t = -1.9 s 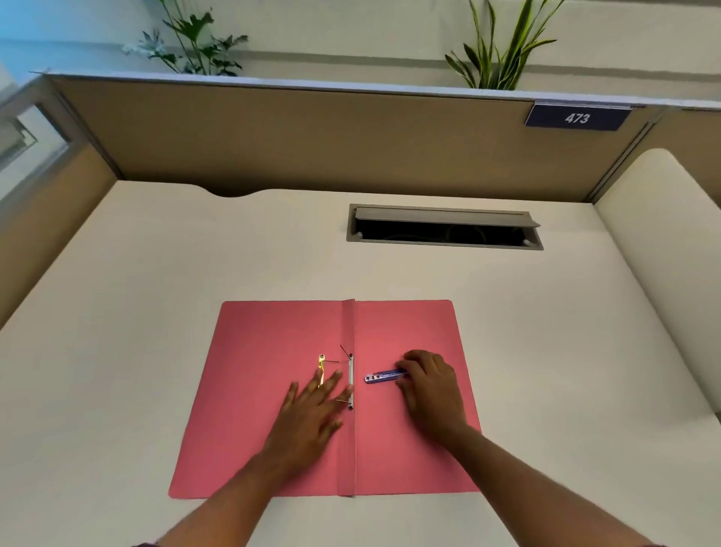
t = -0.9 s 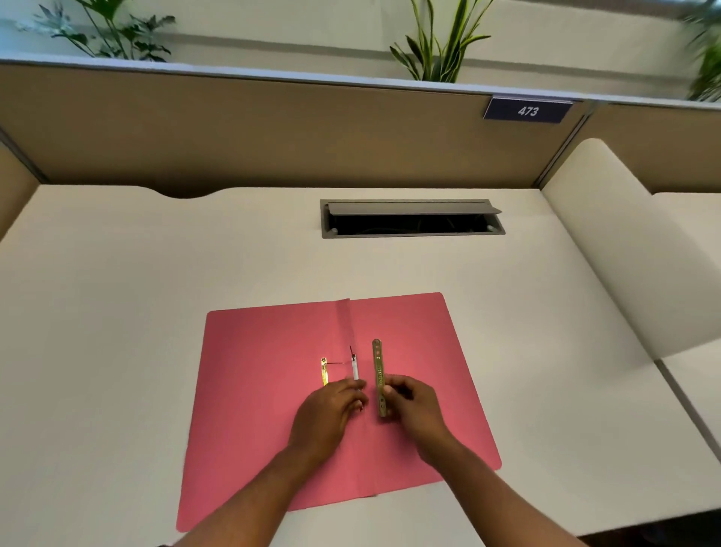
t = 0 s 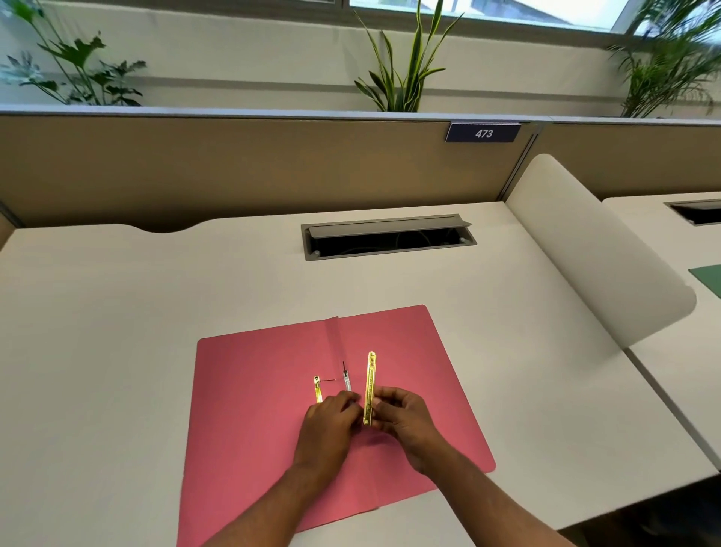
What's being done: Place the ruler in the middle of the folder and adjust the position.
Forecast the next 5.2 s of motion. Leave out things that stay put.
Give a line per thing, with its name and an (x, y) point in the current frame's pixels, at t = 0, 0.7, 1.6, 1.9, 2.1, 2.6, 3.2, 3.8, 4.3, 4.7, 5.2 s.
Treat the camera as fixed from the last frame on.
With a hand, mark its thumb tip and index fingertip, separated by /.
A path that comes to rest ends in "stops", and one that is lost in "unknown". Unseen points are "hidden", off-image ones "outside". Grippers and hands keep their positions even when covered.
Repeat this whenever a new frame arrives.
gold and blue metal fastener bar: (370, 388) (368, 388) (360, 393) (357, 394) (356, 393) (357, 393) (353, 396) stops
left hand: (363, 423)/(363, 410) (360, 423)/(361, 413) (336, 401)/(347, 385) (335, 369)/(341, 356) (343, 372)/(352, 363) (347, 373)/(355, 380) (338, 387)/(340, 367) (352, 406)/(356, 383) (353, 410)/(352, 379) (349, 410)/(351, 384) (349, 411)/(353, 398)
right hand: (371, 406)/(368, 397) (375, 399)/(368, 392) (367, 406)/(359, 401) (367, 406)/(357, 400) (367, 403)/(358, 396) (367, 405)/(358, 399) (368, 410)/(356, 404) (365, 413)/(358, 404) (362, 421)/(362, 408) (355, 432)/(354, 420) (365, 423)/(365, 420)

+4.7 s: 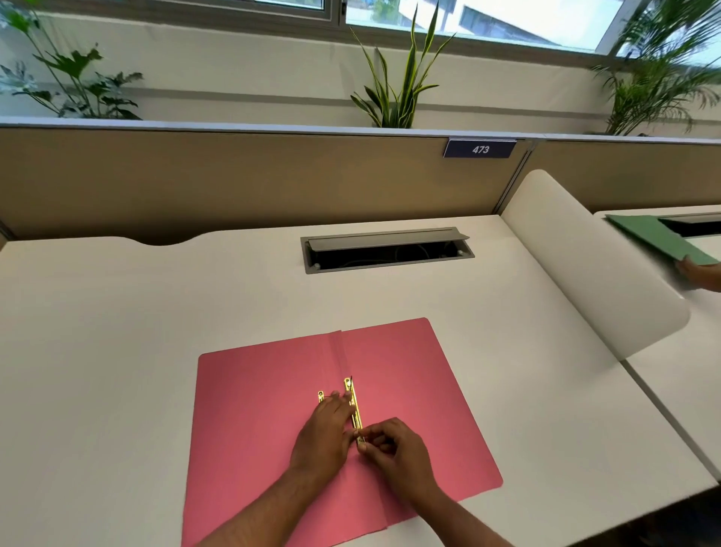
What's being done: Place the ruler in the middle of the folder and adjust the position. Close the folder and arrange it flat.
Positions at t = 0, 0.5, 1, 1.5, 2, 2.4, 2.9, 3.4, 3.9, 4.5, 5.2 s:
left hand: (354, 425)/(356, 399) (355, 426)/(358, 413) (361, 427)/(360, 411) (363, 432)/(358, 411) (362, 432)/(358, 414) (358, 433)/(358, 418) (357, 420)/(360, 401) (352, 423)/(357, 401) (352, 423)/(357, 402) (348, 425)/(356, 405) (318, 466)/(305, 415)
right hand: (361, 449)/(360, 436) (370, 438)/(371, 436) (367, 450)/(365, 450) (373, 452)/(370, 447) (364, 462)/(361, 458) (377, 429)/(372, 426) (359, 387)/(355, 384) (348, 383)/(348, 379) (348, 378)/(356, 367) (374, 413)/(369, 402) (373, 428)/(367, 414)

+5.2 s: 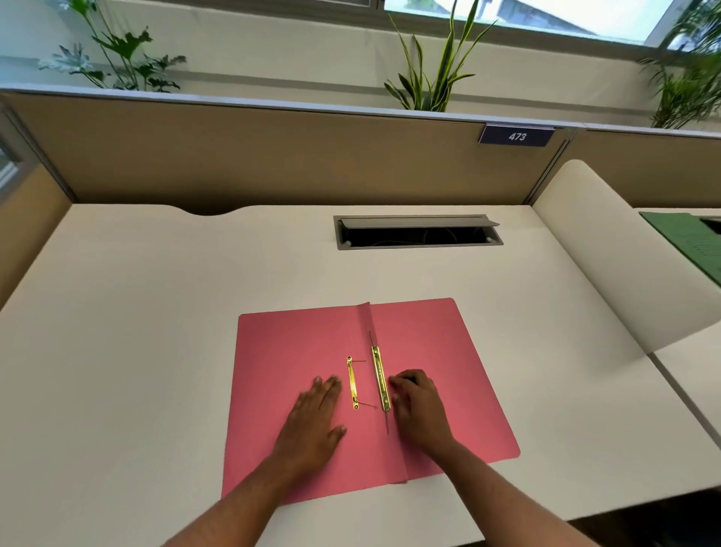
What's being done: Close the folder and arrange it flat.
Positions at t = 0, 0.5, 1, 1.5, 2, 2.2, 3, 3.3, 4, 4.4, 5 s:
pink file folder: (363, 394) (363, 394) (363, 394) (376, 399) (405, 394) (433, 391) (427, 385) stops
left hand: (345, 423)/(335, 376) (286, 423)/(246, 404) (273, 427)/(235, 432) (217, 390)/(244, 402) (296, 361)/(337, 366) (374, 376)/(393, 382) (413, 443)/(406, 407) (398, 435)/(389, 379) (398, 434)/(384, 366) (397, 428)/(383, 362) (402, 424)/(372, 396)
right hand: (397, 395)/(391, 382) (432, 407)/(440, 379) (451, 409)/(476, 373) (455, 411)/(477, 376) (465, 396)/(478, 370) (481, 388)/(485, 367) (500, 409)/(497, 394) (466, 403)/(462, 382) (386, 359)/(380, 337) (379, 324)/(372, 306) (469, 375)/(486, 359)

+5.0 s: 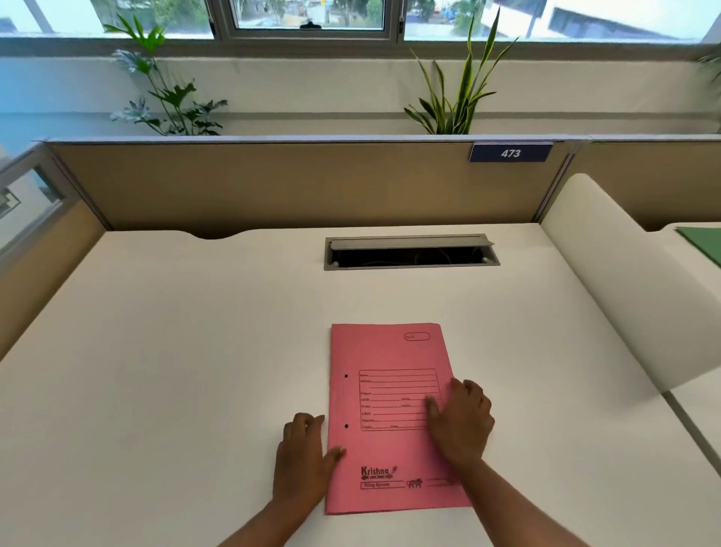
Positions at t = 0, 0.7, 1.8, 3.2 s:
pink file folder: (394, 411) (392, 408) (300, 321) (278, 278)
left hand: (346, 445)/(322, 414) (339, 437)/(327, 425) (239, 344)/(241, 336) (234, 297)/(216, 287)
right hand: (429, 400)/(452, 385) (460, 424)/(459, 396) (349, 339)/(347, 343) (308, 283)/(322, 287)

